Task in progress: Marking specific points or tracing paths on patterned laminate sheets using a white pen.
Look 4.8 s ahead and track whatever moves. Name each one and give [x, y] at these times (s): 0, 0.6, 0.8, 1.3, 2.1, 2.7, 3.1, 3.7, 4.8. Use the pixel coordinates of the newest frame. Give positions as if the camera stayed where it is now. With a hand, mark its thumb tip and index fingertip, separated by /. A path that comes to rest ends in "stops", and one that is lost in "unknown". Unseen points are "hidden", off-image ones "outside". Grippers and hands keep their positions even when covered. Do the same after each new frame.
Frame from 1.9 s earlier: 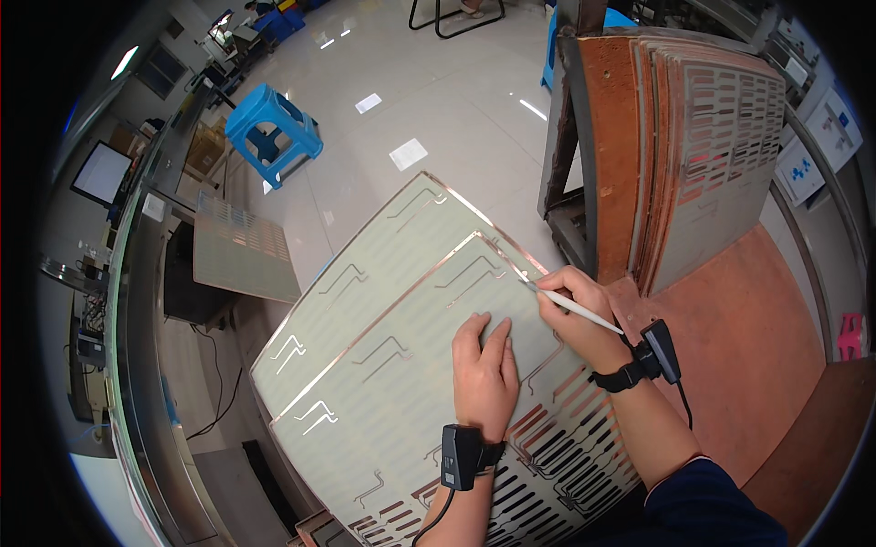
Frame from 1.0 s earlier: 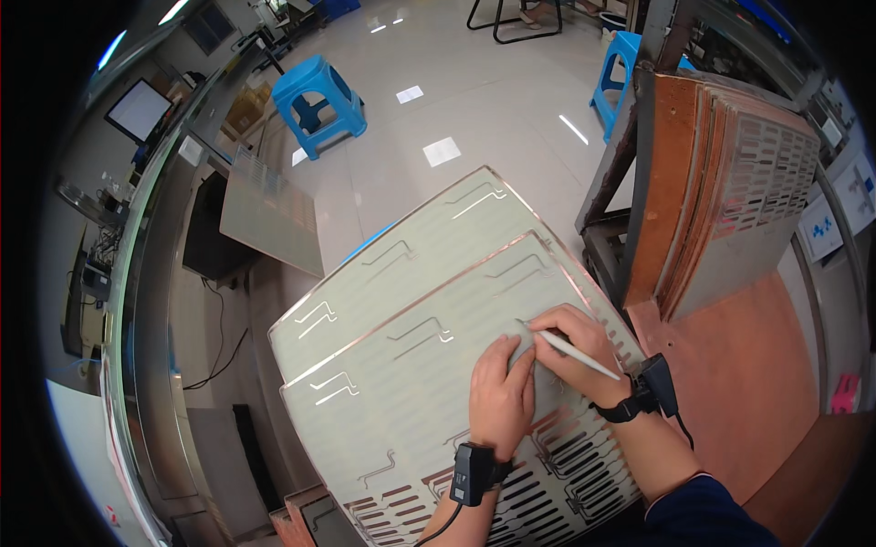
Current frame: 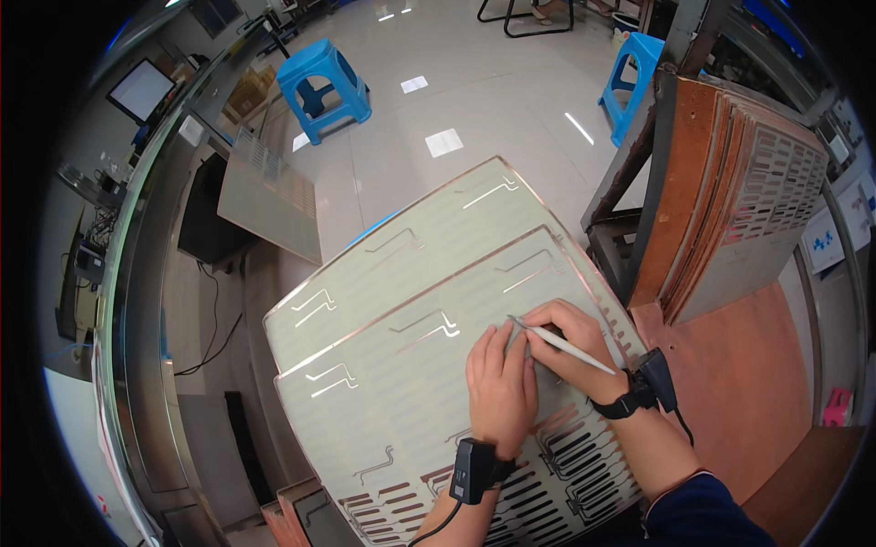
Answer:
white pen: [564, 346] [564, 342] [570, 336] [577, 287] [563, 279] [583, 257] [564, 328] [355, 414] [555, 403]
copper-patterned laminate sheet: [458, 380] [458, 380] [457, 381] [462, 383] [460, 381] [469, 408] [462, 416] [460, 417] [446, 430]
left hand: [526, 361]/[524, 333] [526, 358]/[522, 330] [527, 357]/[517, 322] [525, 299]/[512, 267] [521, 297]/[510, 266] [332, 422]/[306, 407] [329, 445]/[335, 450] [336, 436]/[347, 438] [304, 457]/[321, 461]
right hand: [532, 333]/[532, 321] [529, 330]/[529, 317] [533, 325]/[533, 310] [543, 277]/[543, 263] [530, 270]/[528, 259] [547, 254]/[545, 248] [519, 324]/[516, 314] [333, 421]/[333, 411] [500, 374]/[490, 353]

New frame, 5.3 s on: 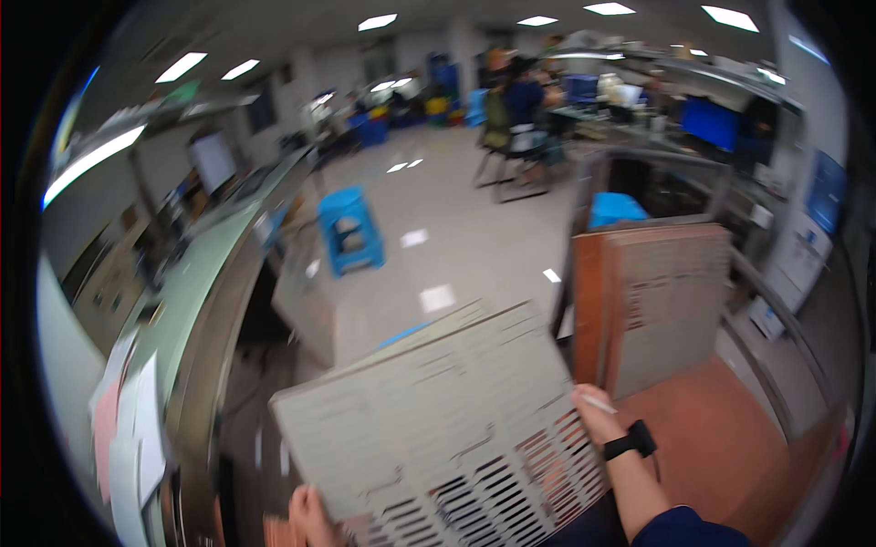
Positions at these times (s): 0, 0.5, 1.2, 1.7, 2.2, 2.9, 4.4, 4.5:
copper-patterned laminate sheet: [445, 431] [527, 370] [496, 396] [495, 405] [478, 406] [470, 397] [718, 431] [719, 433]
left hand: [307, 488]/[313, 485] [245, 433]/[235, 415] [374, 482]/[372, 453] [375, 482]/[379, 460] [359, 498]/[359, 475] [363, 514]/[354, 489] [674, 461]/[673, 453] [674, 459]/[674, 451]
right hand: [573, 391]/[568, 391] [652, 276]/[646, 258] [586, 380]/[582, 367] [594, 409]/[593, 397] [629, 384]/[628, 374] [633, 389]/[634, 381] [733, 467]/[740, 465] [734, 466]/[740, 465]

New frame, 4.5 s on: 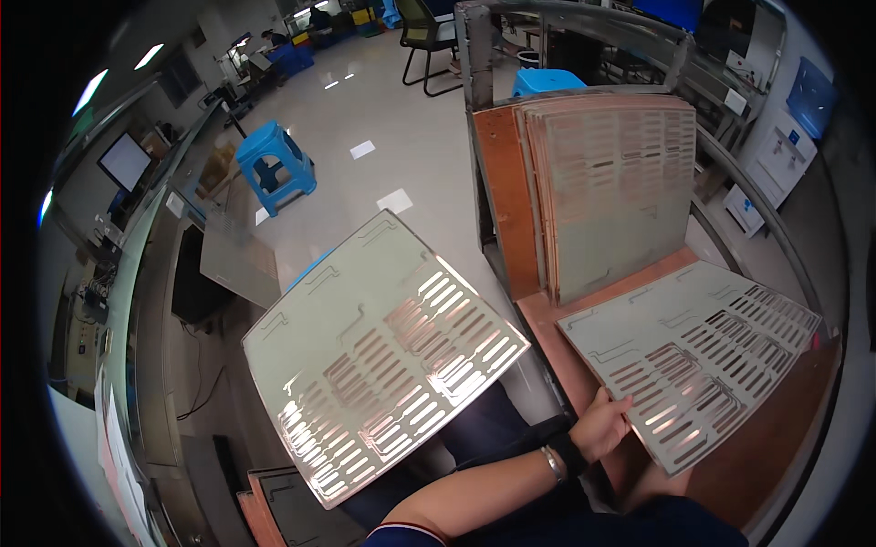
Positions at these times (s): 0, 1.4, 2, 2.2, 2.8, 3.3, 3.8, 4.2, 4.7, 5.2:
white pen: hidden [516, 351] [554, 340] [573, 348] [458, 491] [454, 491] [453, 483] [439, 465] [441, 465] [459, 403]
copper-patterned laminate sheet: [691, 351] [624, 183] stops
copper-patterned laminate sheet: [381, 356] [362, 357] [369, 378] [380, 397] stops
left hand: [631, 391]/[633, 376] [302, 469]/[310, 472] [317, 487]/[327, 499] [337, 505]/[354, 518] [335, 504]/[351, 497] [335, 505]/[352, 494] [332, 505]/[350, 496] [330, 503]/[350, 494] [333, 504]/[357, 498] [340, 510]/[364, 513]
right hand: [711, 386]/[719, 384] [506, 332]/[500, 319] [531, 324]/[525, 313] [549, 327]/[542, 316] [436, 492]/[421, 488] [432, 494]/[416, 490] [429, 487]/[415, 484] [415, 467]/[404, 459] [416, 467]/[406, 459] [429, 411]/[420, 404]

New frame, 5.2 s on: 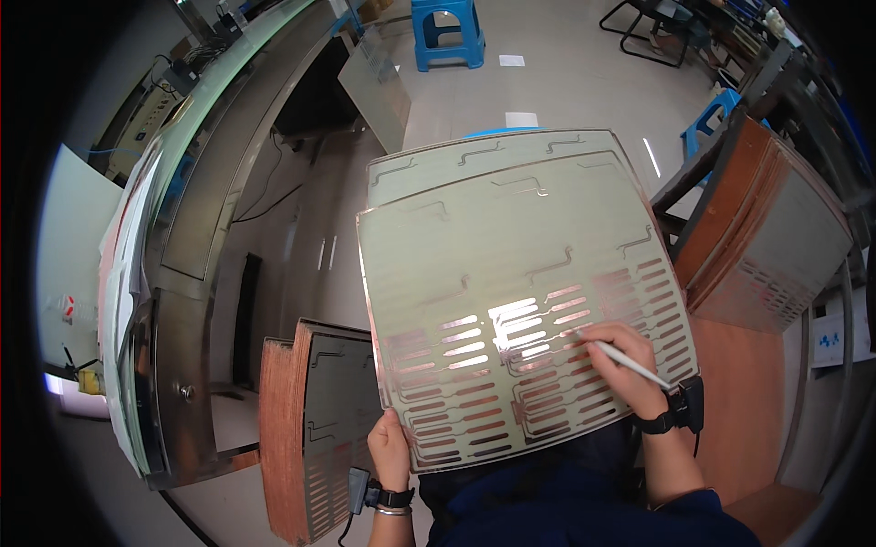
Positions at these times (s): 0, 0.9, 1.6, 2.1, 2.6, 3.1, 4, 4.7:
white pen: [624, 360] [565, 334] [496, 314] [500, 314] [502, 310] [502, 308] [500, 291] [481, 308]
copper-patterned laminate sheet: [517, 308] [514, 287] [518, 297] [518, 289] [516, 289] [516, 291] stops
left hand: [386, 409]/[410, 422] [393, 411]/[413, 418] [398, 409]/[418, 421] [405, 411]/[422, 422] stops
right hand: [586, 352]/[581, 340] [534, 321]/[529, 310] [469, 307]/[457, 292] [472, 304]/[458, 291] [474, 302]/[461, 290] [473, 301]/[460, 289] [471, 284]/[464, 272] [453, 307]/[443, 297]

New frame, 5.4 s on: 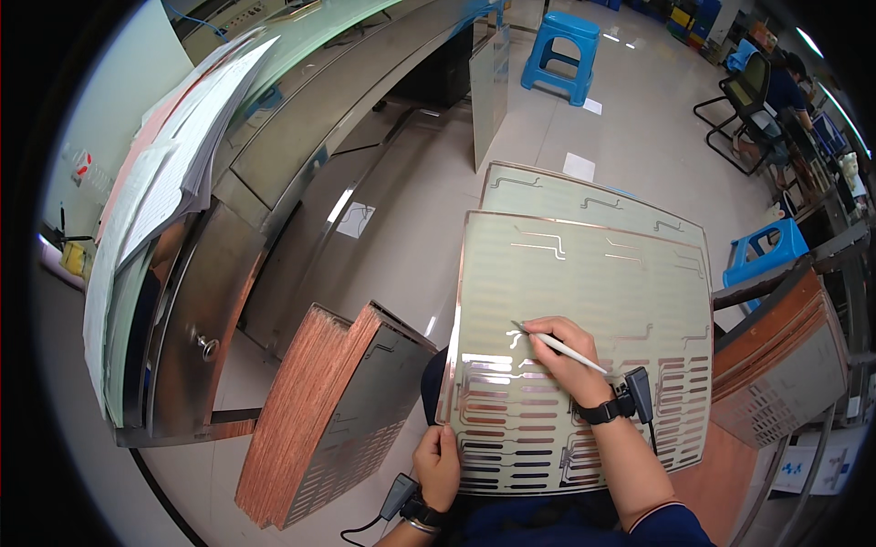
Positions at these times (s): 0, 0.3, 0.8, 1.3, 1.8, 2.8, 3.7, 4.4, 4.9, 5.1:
white pen: [564, 350] [566, 347] [553, 377] [545, 373] [550, 374] [685, 435] [681, 425] [654, 407] [652, 414] [651, 413]
copper-patterned laminate sheet: [582, 349] [582, 351] [583, 347] [583, 347] [582, 349] [557, 352] [543, 359] [592, 362] [598, 351] [598, 351]
left hand: [446, 426]/[455, 444] [446, 425]/[456, 443] [447, 426]/[457, 440] [446, 427]/[457, 442] [445, 427]/[457, 443] [393, 421]/[401, 439] [381, 414]/[380, 436] [587, 405]/[604, 385] [607, 392]/[625, 373] [605, 394]/[625, 373]
right hand: [534, 338]/[529, 325] [536, 337]/[530, 324] [522, 368]/[516, 356] [517, 364]/[512, 351] [520, 361]/[516, 349] [685, 403]/[691, 387] [678, 402]/[688, 383] [639, 393]/[645, 380] stops

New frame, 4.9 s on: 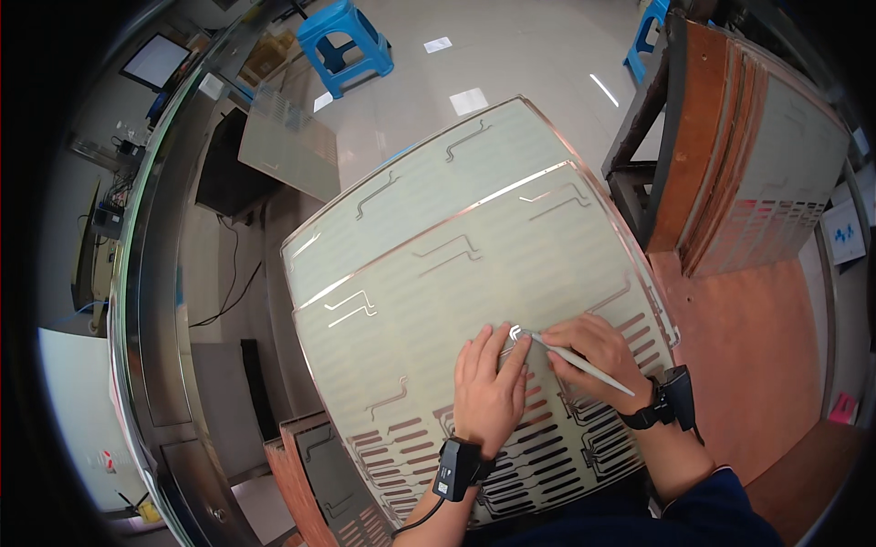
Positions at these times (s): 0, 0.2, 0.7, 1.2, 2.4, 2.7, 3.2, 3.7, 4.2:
white pen: [584, 366] [581, 367] [579, 373] [573, 375] [563, 377] stops

